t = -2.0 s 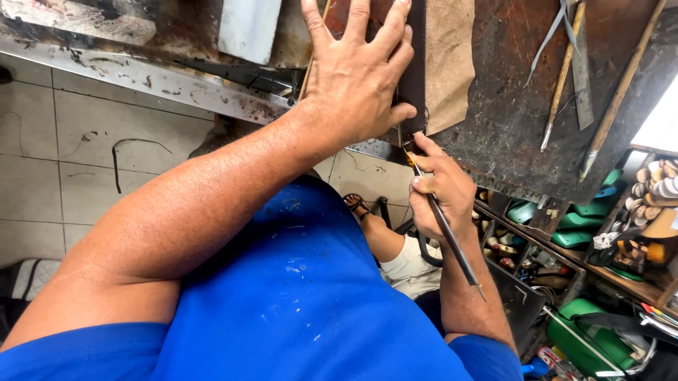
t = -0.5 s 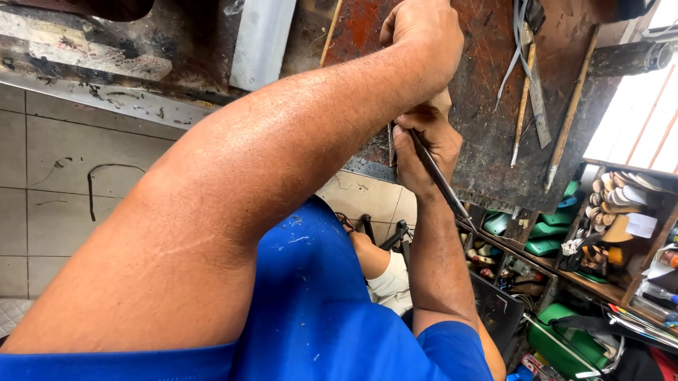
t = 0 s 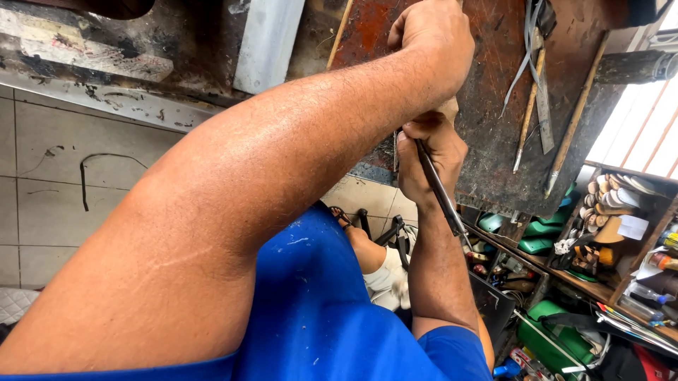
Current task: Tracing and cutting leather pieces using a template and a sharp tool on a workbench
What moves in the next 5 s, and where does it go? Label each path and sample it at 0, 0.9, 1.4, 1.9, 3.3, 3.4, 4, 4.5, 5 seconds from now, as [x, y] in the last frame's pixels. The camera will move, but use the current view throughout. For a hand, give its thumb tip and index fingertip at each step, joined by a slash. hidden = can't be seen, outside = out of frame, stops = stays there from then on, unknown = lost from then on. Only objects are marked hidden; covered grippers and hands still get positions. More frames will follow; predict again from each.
long metal craft knife with yellow-red tape: [434, 183] [430, 211] [429, 231] [480, 245] [456, 160] [471, 193] [459, 221] [433, 209] [509, 227]
left hand: [432, 59]/[420, 56] [429, 77]/[420, 65] unknown
right hand: [409, 134]/[409, 137] [408, 170]/[408, 177] [404, 191]/[404, 197] [431, 215]/[436, 214] [428, 119]/[427, 115] [443, 148]/[443, 143] [442, 189]/[456, 187] [420, 177]/[431, 177] [491, 198]/[487, 189]

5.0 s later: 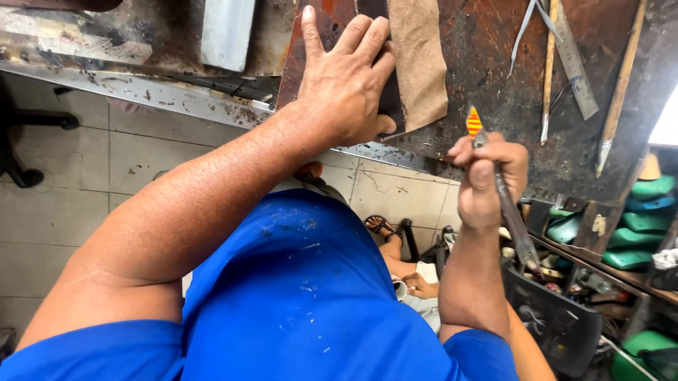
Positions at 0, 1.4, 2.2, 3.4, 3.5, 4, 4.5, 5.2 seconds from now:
long metal craft knife with yellow-red tape: [504, 197] [482, 123] [478, 134] [512, 109] [533, 83] [452, 103] [438, 83] [434, 79]
left hand: [394, 130]/[389, 47] [403, 124]/[396, 51] [409, 119]/[403, 50] [408, 115]/[405, 43] [407, 115]/[407, 40] [396, 140]/[395, 56] [390, 142]/[400, 50] [391, 142]/[400, 51]
right hand: [477, 164]/[477, 156] [422, 137]/[426, 137] [433, 137]/[437, 135] [468, 122]/[476, 121] [476, 114]/[481, 106] [417, 65]/[417, 60] [406, 38]/[404, 37] [404, 38]/[403, 35]

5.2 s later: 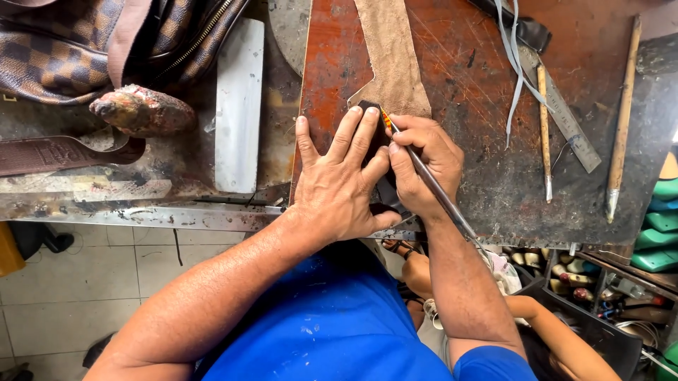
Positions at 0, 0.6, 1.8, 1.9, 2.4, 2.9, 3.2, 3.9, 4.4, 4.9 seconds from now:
long metal craft knife with yellow-red tape: [429, 179] [430, 180] [436, 187] [435, 189] [438, 219] [452, 232] [462, 222] [454, 253] [452, 258] [452, 283]
left hand: [396, 222]/[393, 141] [396, 221]/[391, 142] [397, 219]/[386, 137] [397, 219]/[386, 136] [397, 219]/[385, 138] [403, 215]/[389, 137] [397, 217]/[387, 175] [395, 215]/[392, 178] [400, 211]/[391, 201] [393, 207]/[395, 199]
right hand: [395, 142]/[394, 140] [395, 141]/[394, 140] [394, 146]/[396, 147] [395, 149]/[397, 151] [405, 178]/[406, 181] [412, 196]/[413, 196] [414, 193]/[412, 193] [417, 218]/[418, 220] [418, 219]/[418, 222] [426, 236]/[427, 247]

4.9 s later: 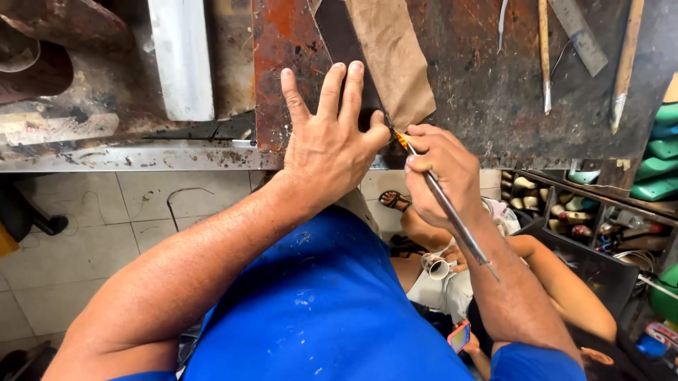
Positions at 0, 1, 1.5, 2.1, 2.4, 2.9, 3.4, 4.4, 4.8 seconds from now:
long metal craft knife with yellow-red tape: [443, 202] [432, 71] [428, 71] [428, 91] [442, 148] [453, 184] [452, 210] [428, 75] [429, 71]
left hand: [375, 128]/[376, 117] [381, 147]/[366, 69] [382, 146]/[358, 66] [380, 147]/[359, 62] stops
right hand: [412, 155]/[414, 166] [379, 36]/[385, 35] [374, 35]/[376, 34] [382, 56]/[379, 52] [398, 112]/[398, 112] [409, 146]/[412, 154] [416, 167]/[419, 176] [374, 39]/[374, 39] [376, 33]/[373, 33]

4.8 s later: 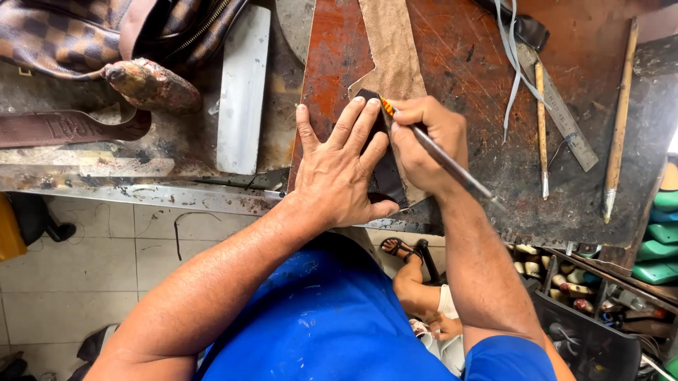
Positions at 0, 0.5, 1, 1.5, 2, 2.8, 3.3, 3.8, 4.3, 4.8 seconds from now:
long metal craft knife with yellow-red tape: [440, 157] [445, 238] [468, 286] [498, 177] [463, 99] [463, 100] [462, 113] [467, 119] [483, 92] [464, 90]
left hand: [393, 210]/[382, 138] [391, 209]/[382, 138] [393, 209]/[382, 136] [398, 207]/[386, 128] [391, 212]/[387, 143] [392, 210]/[390, 140] [392, 189]/[394, 136] [395, 197]/[395, 135] [394, 206]/[390, 136] [394, 211]/[389, 141]
right hand: [397, 122]/[396, 122] [411, 194]/[415, 204] [428, 248]/[430, 254] [434, 151]/[438, 149] [405, 103]/[403, 100] [402, 99]/[402, 96] [401, 99]/[406, 99] [410, 108]/[417, 108] [417, 94]/[418, 92] [404, 97]/[403, 95]

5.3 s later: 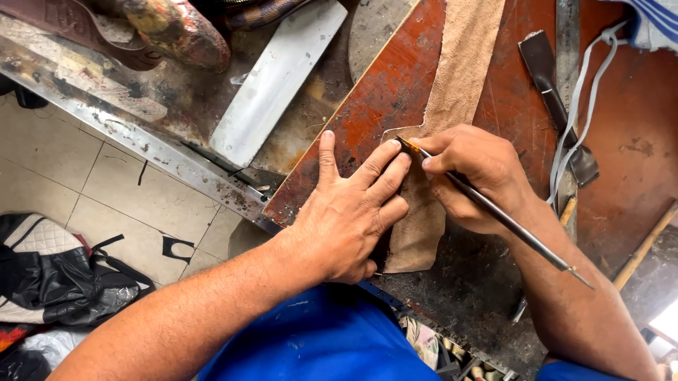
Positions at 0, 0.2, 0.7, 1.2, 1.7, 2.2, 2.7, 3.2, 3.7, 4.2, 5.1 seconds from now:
long metal craft knife with yellow-red tape: [492, 208] [491, 225] [488, 231] [542, 365] [347, 343] [341, 239] [301, 224] [296, 213] [306, 213] [308, 244] [313, 234]
left hand: [367, 267]/[398, 200] [369, 267]/[401, 201] [367, 269]/[399, 199] [411, 190]/[401, 193] [423, 165]/[434, 168] [441, 164]/[454, 175] [438, 186]/[459, 193] [430, 197]/[464, 202] [428, 194]/[450, 205] [441, 196]/[458, 202] [445, 202]/[458, 204]
right hand: [429, 172]/[430, 171] [432, 178]/[441, 181] [439, 189]/[445, 193] [470, 306]/[480, 302] [335, 274]/[338, 278] [359, 174]/[368, 173] [344, 169]/[351, 165] [347, 164]/[340, 175] [347, 156]/[343, 183] [336, 195]/[329, 197] [352, 179]/[350, 187]

